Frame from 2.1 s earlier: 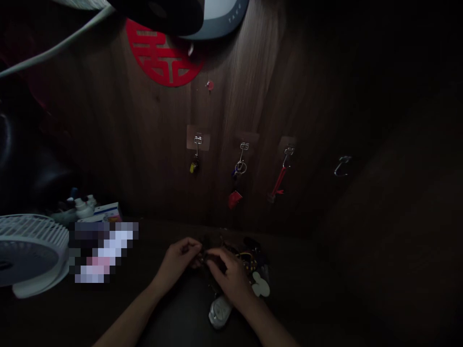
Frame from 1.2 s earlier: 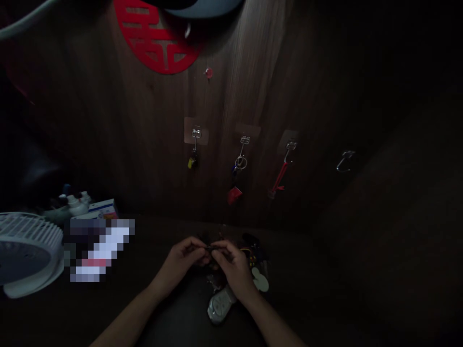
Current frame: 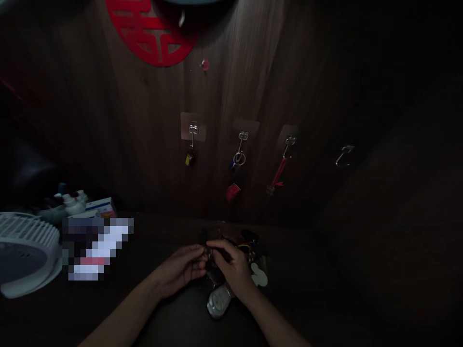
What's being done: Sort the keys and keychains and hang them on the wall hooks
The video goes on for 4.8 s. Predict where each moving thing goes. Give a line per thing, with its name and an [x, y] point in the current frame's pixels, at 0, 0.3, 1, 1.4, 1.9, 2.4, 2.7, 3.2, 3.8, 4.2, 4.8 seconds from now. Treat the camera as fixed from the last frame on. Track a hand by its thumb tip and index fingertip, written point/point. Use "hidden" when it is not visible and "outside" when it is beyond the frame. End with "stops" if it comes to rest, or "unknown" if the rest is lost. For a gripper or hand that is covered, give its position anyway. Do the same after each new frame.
small dark key on a ring: [208, 255] [208, 255] [211, 251] [210, 251] [202, 237] [191, 213] [185, 188] [190, 155] stops
left hand: [207, 249]/[206, 253] [207, 249]/[210, 256] [210, 253]/[211, 253] [208, 250]/[209, 252] [200, 241]/[200, 244] [190, 218]/[188, 208] [188, 195]/[184, 183] [193, 157]/[187, 148] [191, 155]/[188, 145] [190, 170]/[187, 160] [191, 223]/[194, 218]
right hand: [213, 251]/[206, 246] [213, 251]/[207, 249] [215, 245]/[213, 256] [213, 246]/[214, 262] [213, 245]/[207, 257] [211, 248]/[205, 260] stops

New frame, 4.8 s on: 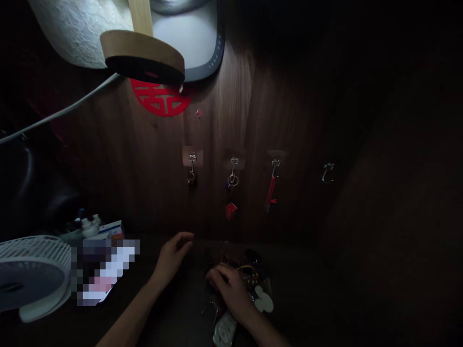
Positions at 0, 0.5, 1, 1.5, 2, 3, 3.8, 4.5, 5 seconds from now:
small dark key bunch: hidden hidden hidden [200, 267] [204, 264] [207, 268] [211, 272] [207, 272] [207, 273]
left hand: [192, 242]/[195, 237] [189, 259]/[195, 253] [202, 274]/[208, 256] [202, 274]/[204, 262] [202, 265]/[205, 265] [204, 261]/[204, 263] [211, 269]/[214, 277] [206, 260]/[209, 278] [206, 260]/[207, 278]
right hand: [210, 268]/[206, 282] [212, 265]/[208, 277] [225, 256]/[219, 265] [220, 261]/[215, 272] [218, 263]/[214, 273] [215, 264]/[213, 263] [220, 261]/[215, 260] [215, 273]/[210, 270] [215, 271]/[212, 273]

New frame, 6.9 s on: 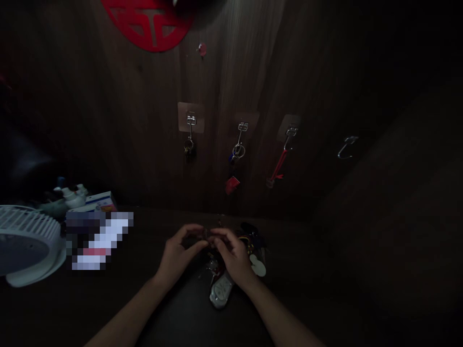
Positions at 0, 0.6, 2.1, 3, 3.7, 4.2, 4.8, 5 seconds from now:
small dark key bunch: [206, 236] [195, 224] [190, 140] [188, 151] stops
left hand: [204, 242]/[202, 230] [199, 227]/[195, 219] [188, 141]/[189, 127] [181, 159]/[181, 149] [185, 226]/[190, 222] [188, 247]/[196, 242] [203, 274]/[217, 258] [202, 271]/[212, 266]
right hand: [215, 239]/[211, 233] [211, 240]/[205, 241] [210, 243]/[203, 246] [210, 245]/[203, 247] [212, 249]/[205, 250] [240, 232]/[235, 228] [244, 229]/[239, 225] [245, 230]/[239, 226]

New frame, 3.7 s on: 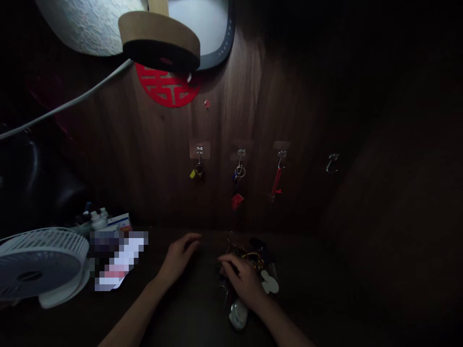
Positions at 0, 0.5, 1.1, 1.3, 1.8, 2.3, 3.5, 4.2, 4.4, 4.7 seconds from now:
bunch of silver keys: hidden [219, 286] [219, 286] [219, 286] [219, 290] [218, 288] [212, 269] [217, 271] [216, 273] [212, 273]
left hand: [198, 241]/[202, 238] [201, 262]/[208, 257] [217, 290]/[229, 272] [215, 286]/[225, 281] [205, 283]/[218, 290] [214, 292]/[222, 292] [209, 255]/[210, 260] [216, 269]/[218, 256] [216, 273]/[218, 255] [212, 258]/[213, 263]
right hand: [224, 263]/[217, 264] [248, 246]/[243, 243] [252, 244]/[247, 240] [253, 244]/[247, 241] [240, 253]/[232, 253] [240, 260]/[233, 259] [220, 261]/[214, 260] [223, 255]/[221, 255] stops

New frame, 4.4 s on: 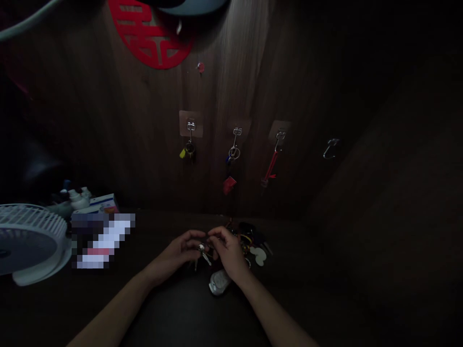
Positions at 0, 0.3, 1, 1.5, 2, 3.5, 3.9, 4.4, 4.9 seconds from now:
bunch of silver keys: [203, 253] [199, 253] [182, 212] [171, 183] [183, 144] [185, 156] stops
left hand: [203, 253]/[206, 236] [200, 238]/[201, 244] [185, 222]/[190, 217] [171, 172]/[168, 167] [189, 139]/[188, 131] [189, 215]/[187, 209] [194, 229]/[192, 223] [209, 251]/[216, 239] [214, 262]/[222, 250]
right hand: [211, 237]/[209, 236] [211, 237]/[208, 237] [216, 237]/[210, 238] [216, 239]/[210, 239] [217, 240]/[210, 240] [218, 242]/[212, 243] [227, 238]/[220, 239] [239, 231]/[231, 231] [237, 235]/[230, 235]

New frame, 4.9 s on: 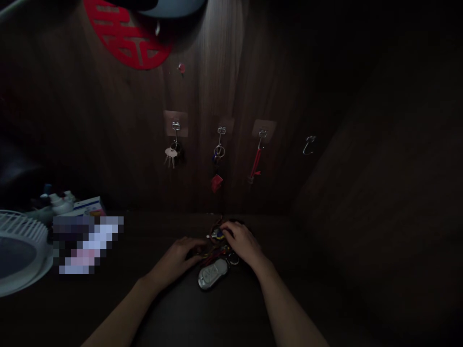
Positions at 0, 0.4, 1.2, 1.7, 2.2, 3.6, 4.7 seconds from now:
red and yellow braided keychain: [208, 251] [209, 256] [185, 242] [185, 239] [160, 244] stops
small silver keys: hidden hidden [219, 244] [219, 244] [207, 246] hidden [202, 232]
brown strap keychain with black keys: [233, 226] [231, 227] [236, 226] [235, 223] [243, 224] stops
left hand: [202, 258]/[209, 247] [198, 263]/[208, 261] [161, 238]/[164, 243] [174, 235]/[178, 229] [188, 237]/[189, 235] [198, 241]/[195, 249] [199, 235]/[201, 222]
right hand: [224, 231]/[218, 231] [231, 229]/[225, 230] [249, 228]/[246, 232] [235, 225]/[231, 224] [214, 250]/[210, 251] [227, 225]/[224, 227] [209, 240]/[204, 231]

